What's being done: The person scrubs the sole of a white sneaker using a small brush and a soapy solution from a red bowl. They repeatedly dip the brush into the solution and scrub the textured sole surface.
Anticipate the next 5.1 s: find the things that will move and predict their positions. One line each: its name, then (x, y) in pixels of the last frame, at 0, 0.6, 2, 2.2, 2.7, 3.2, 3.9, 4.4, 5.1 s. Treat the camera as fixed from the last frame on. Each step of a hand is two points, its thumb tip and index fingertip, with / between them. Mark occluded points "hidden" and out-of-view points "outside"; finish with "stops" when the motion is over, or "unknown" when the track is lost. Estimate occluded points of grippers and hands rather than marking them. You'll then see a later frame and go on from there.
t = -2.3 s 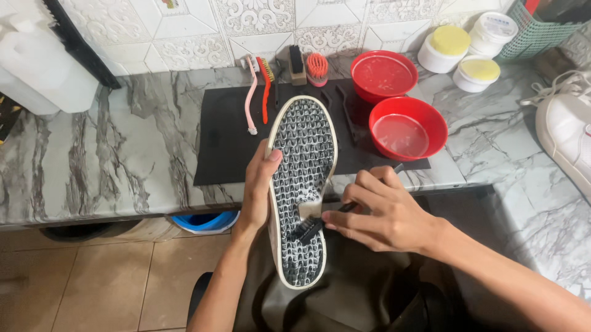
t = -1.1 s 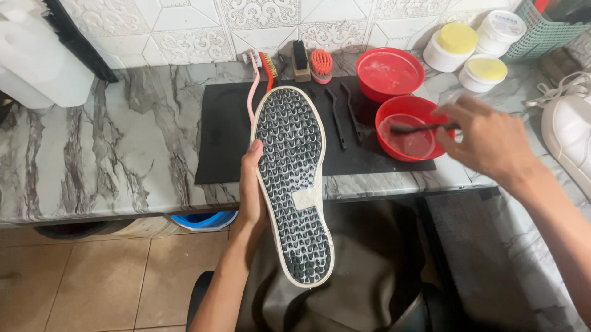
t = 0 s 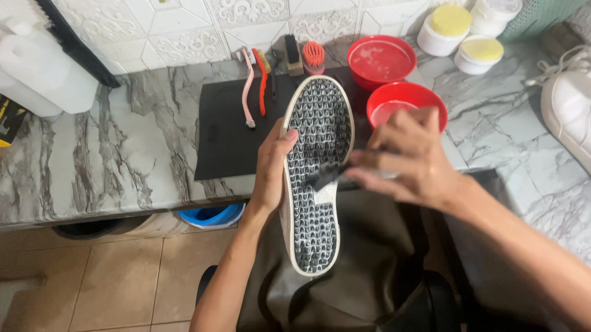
white sneaker with black textured sole: (315, 175) (298, 165) (320, 158) (319, 160) (315, 154) (289, 136) (301, 144) (303, 148) (317, 175)
small black scrubbing brush: (356, 166) (350, 183) (344, 171) (338, 192) (331, 219) (358, 186) (343, 232) (358, 199) (349, 229)
left hand: (295, 139)/(311, 125) (268, 131)/(271, 118) (305, 119)/(301, 135) (305, 120)/(298, 140) (289, 115)/(294, 116) (257, 111)/(265, 99) (270, 110)/(281, 98) (276, 114)/(289, 100) (292, 133)/(302, 115)
right hand: (349, 185)/(352, 165) (342, 197)/(364, 178) (338, 192)/(340, 172) (323, 221)/(327, 212) (313, 244)/(327, 241) (344, 200)/(352, 188) (323, 247)/(336, 247) (345, 215)/(357, 207) (327, 246)/(344, 247)

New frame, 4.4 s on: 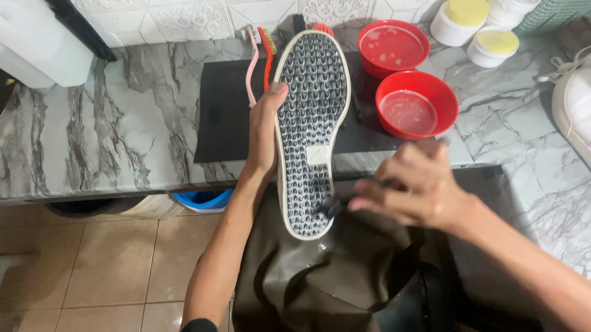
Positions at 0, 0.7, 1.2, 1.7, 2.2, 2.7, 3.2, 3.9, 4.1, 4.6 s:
white sneaker with black textured sole: (309, 134) (323, 162) (327, 169) (305, 170) (299, 174) (293, 172) (314, 189) (316, 202) (327, 198) (319, 212)
small black scrubbing brush: (368, 189) (356, 219) (371, 161) (444, 37) (417, 51) (433, 104) (384, 168) (381, 152) (361, 147) (374, 165)
left hand: (284, 97)/(297, 83) (299, 118)/(310, 99) (304, 136)/(311, 119) (275, 132)/(293, 112) (257, 131)/(289, 118) (251, 131)/(283, 117) (285, 153)/(300, 127) (295, 173)/(313, 148) (305, 181)/(321, 154) (290, 195)/(303, 166)
right hand: (353, 205)/(366, 198) (332, 236)/(350, 237) (360, 180)/(371, 169) (466, 63)/(462, 43) (426, 55)/(410, 53) (441, 116)/(434, 104) (366, 186)/(381, 174) (360, 161)/(377, 151) (342, 153)/(363, 146) (347, 168)/(364, 168)

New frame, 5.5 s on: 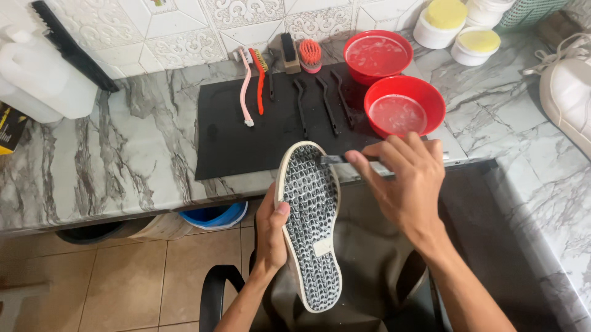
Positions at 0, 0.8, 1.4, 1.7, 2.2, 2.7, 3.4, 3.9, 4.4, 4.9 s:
white sneaker with black textured sole: (310, 226) (316, 222) (308, 226) (307, 227) (309, 221) (314, 204) (304, 185) (302, 174) (300, 173) (306, 169)
small black scrubbing brush: (374, 159) (358, 158) (387, 144) (369, 144) (344, 168) (320, 209) (355, 167) (347, 210) (346, 228) (342, 231)
left hand: (291, 208)/(297, 172) (300, 207)/(304, 174) (297, 208)/(304, 173) (294, 211)/(305, 179) (292, 192)/(299, 159) (291, 165)/(317, 164) (278, 151)/(291, 136) (276, 138)/(289, 126) (276, 128)/(295, 119) (277, 131)/(290, 127)
right hand: (350, 159)/(367, 164) (331, 160)/(351, 163) (354, 145)/(373, 151) (342, 147)/(361, 150) (319, 183)/(337, 178) (298, 250)/(320, 222) (339, 191)/(357, 177) (323, 241)/(351, 229) (319, 259)/(338, 245) (314, 261)/(336, 247)

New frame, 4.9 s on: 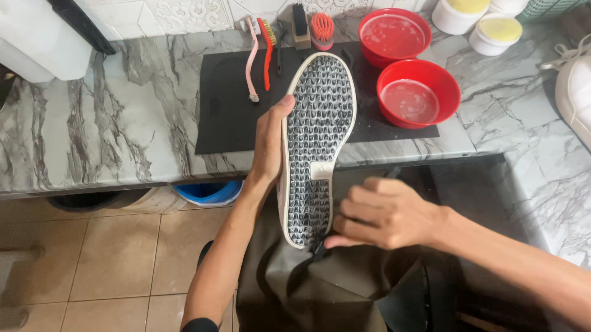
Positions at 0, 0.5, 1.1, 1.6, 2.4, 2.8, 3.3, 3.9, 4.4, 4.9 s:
white sneaker with black textured sole: (315, 150) (318, 152) (326, 157) (323, 160) (326, 163) (315, 163) (310, 163) (290, 161) (255, 158) (256, 161)
small black scrubbing brush: (353, 215) (351, 214) (338, 218) (383, 110) (352, 161) (383, 123) (400, 100) (400, 73) (369, 62) (363, 42)
left hand: (289, 107)/(301, 105) (290, 112)/(307, 122) (314, 111)/(332, 118) (298, 117)/(303, 107) (304, 119)/(301, 141) (289, 118)/(293, 140) (281, 118)/(313, 119) (254, 117)/(285, 112) (205, 113)/(234, 101) (206, 116)/(237, 104)
right hand: (322, 243)/(344, 231) (328, 240)/(361, 229) (308, 248)/(329, 235) (353, 120)/(388, 112) (316, 185)/(348, 171) (364, 130)/(381, 122) (387, 108)/(392, 104) (420, 88)/(411, 79) (368, 78)/(371, 70) (361, 54)/(365, 55)

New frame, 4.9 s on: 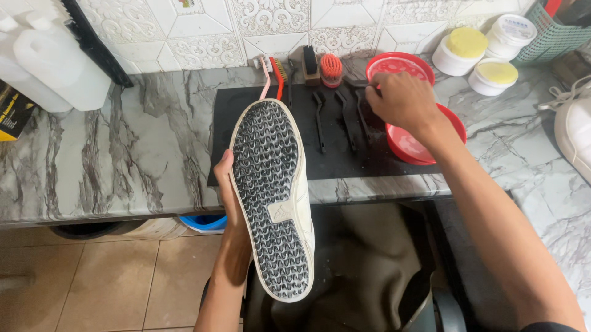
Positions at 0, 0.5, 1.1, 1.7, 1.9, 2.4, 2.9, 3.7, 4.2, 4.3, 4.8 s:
white sneaker with black textured sole: (272, 199) (281, 204) (298, 206) (340, 231) (336, 237) (329, 243) (335, 247) (336, 252) (329, 249) (326, 248) (324, 247)
small black scrubbing brush: (372, 85) (427, 65) (447, 131) (409, 157) (385, 177) (401, 175) (406, 172) (391, 176) (395, 175) (366, 208) (369, 197)
left hand: (227, 156)/(255, 143) (240, 164)/(268, 150) (262, 168)/(292, 157) (321, 195)/(339, 174) (315, 205)/(331, 179) (313, 218)/(327, 195) (327, 221)/(337, 194) (322, 231)/(338, 209) (310, 224)/(330, 204) (308, 220)/(328, 197) (304, 208)/(330, 193)
right hand: (371, 96)/(373, 97) (436, 71)/(428, 65) (455, 139)/(456, 127) (427, 168)/(408, 164) (392, 188)/(376, 177) (402, 183)/(393, 171) (392, 180)/(388, 174) (376, 186)/(373, 176) (378, 182)/(375, 174) (353, 221)/(350, 211) (355, 223)/(345, 207)

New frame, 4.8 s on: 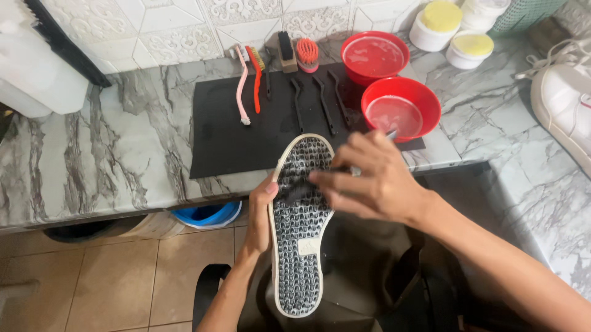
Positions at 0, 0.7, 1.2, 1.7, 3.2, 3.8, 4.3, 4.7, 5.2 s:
white sneaker with black textured sole: (299, 225) (293, 209) (289, 207) (304, 207) (308, 204) (301, 195) (299, 197) (296, 201) (293, 208)
small black scrubbing brush: (334, 171) (394, 42) (428, 60) (431, 82) (346, 150) (346, 179) (365, 156) (345, 205) (343, 207)
left hand: (275, 188)/(303, 173) (257, 169)/(292, 166) (253, 168)/(288, 162) (274, 168)/(301, 151) (287, 162)/(306, 170) (276, 159)/(291, 140) (275, 163)/(293, 142) (263, 175)/(278, 160) (268, 166)/(277, 147)
right hand: (322, 197)/(313, 182) (396, 47)/(392, 42) (440, 70)/(439, 60) (450, 90)/(433, 81) (330, 179)/(334, 165) (331, 204)/(340, 195) (353, 169)/(356, 160) (331, 218)/(338, 214) (328, 220)/(336, 214)

